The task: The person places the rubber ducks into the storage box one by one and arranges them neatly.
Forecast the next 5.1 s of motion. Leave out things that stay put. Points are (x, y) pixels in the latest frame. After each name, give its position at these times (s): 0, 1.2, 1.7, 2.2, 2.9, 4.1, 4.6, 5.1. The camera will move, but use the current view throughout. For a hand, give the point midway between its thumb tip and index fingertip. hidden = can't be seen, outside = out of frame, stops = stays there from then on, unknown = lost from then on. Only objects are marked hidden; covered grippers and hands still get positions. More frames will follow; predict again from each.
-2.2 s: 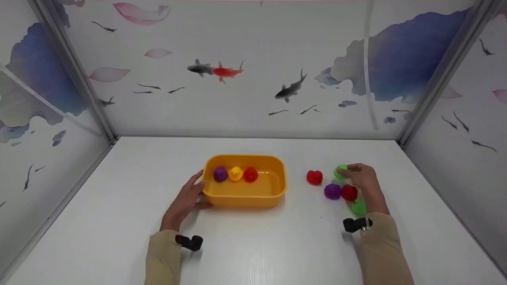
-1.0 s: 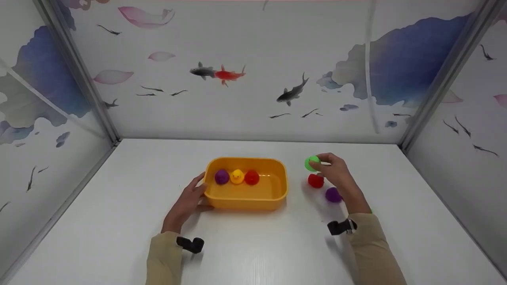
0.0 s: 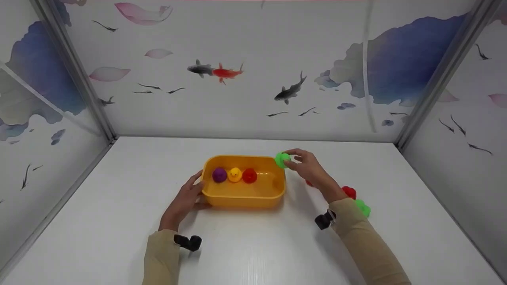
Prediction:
green rubber duck: (283, 160) (267, 173) stops
right hand: (287, 159) (270, 170) (269, 172) (272, 170) (302, 161) (319, 170) (318, 175) (319, 177)

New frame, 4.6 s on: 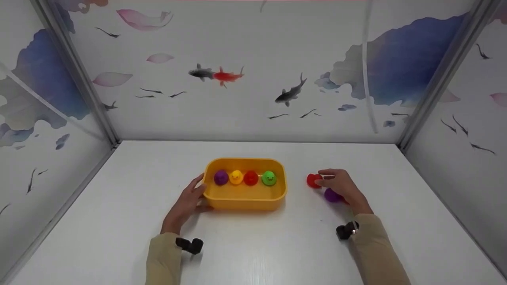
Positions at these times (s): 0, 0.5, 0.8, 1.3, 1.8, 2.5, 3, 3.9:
red rubber duck: (314, 181) (314, 181) (314, 181) (313, 172) (305, 171) (277, 168) (254, 171) (226, 183)
right hand: (320, 177) (321, 179) (320, 178) (317, 170) (308, 169) (280, 167) (257, 171) (228, 182)

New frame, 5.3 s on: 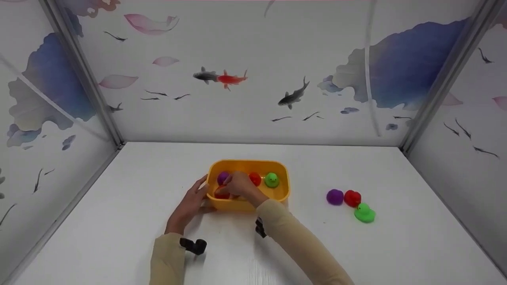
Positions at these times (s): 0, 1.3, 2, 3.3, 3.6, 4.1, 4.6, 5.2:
purple rubber duck: (335, 197) (335, 197) (335, 197) (335, 197) (335, 197) (335, 197) (336, 192) (329, 179)
right hand: (225, 190) (277, 182) (311, 171) (338, 186) (337, 189) (335, 193) (335, 190) (330, 178)

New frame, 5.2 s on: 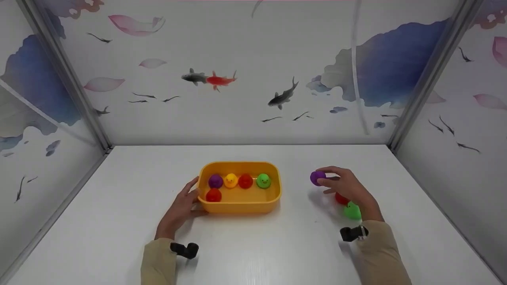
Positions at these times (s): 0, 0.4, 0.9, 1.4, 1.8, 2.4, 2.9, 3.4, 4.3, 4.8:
purple rubber duck: (318, 178) (308, 177) (295, 177) (286, 177) (273, 177) (250, 180) (238, 183) (232, 188) (229, 194) (230, 194)
right hand: (320, 177) (310, 177) (297, 175) (288, 175) (277, 176) (254, 179) (241, 181) (235, 186) (232, 192) (245, 187)

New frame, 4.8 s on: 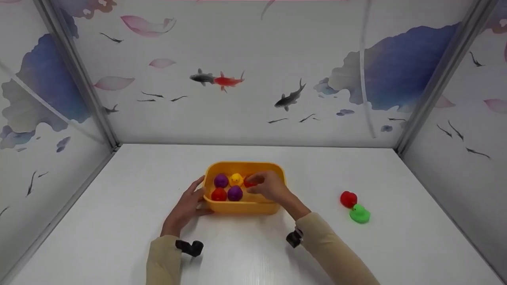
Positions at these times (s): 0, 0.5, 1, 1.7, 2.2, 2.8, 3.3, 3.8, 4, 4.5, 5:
green rubber duck: (360, 214) (360, 214) (360, 214) (360, 214) (360, 214) (360, 214) (360, 214) (360, 206) (357, 201) (347, 192) (329, 191)
right hand: (250, 187) (281, 182) (318, 179) (365, 185) (364, 202) (360, 208) (359, 209) (359, 201) (359, 197) (350, 189) (331, 189)

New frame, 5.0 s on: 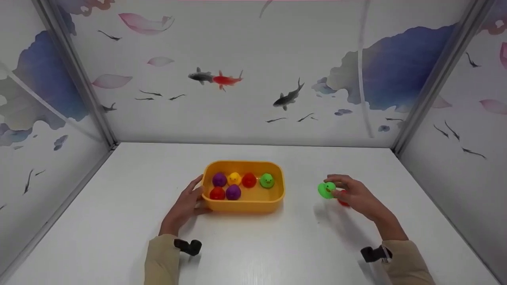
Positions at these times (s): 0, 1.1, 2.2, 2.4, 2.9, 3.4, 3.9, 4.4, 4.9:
green rubber duck: (327, 190) (274, 183) (249, 193) stops
right hand: (329, 188) (277, 182) (253, 193) (253, 193) (254, 193) (254, 189) (271, 180) (310, 173) (339, 174)

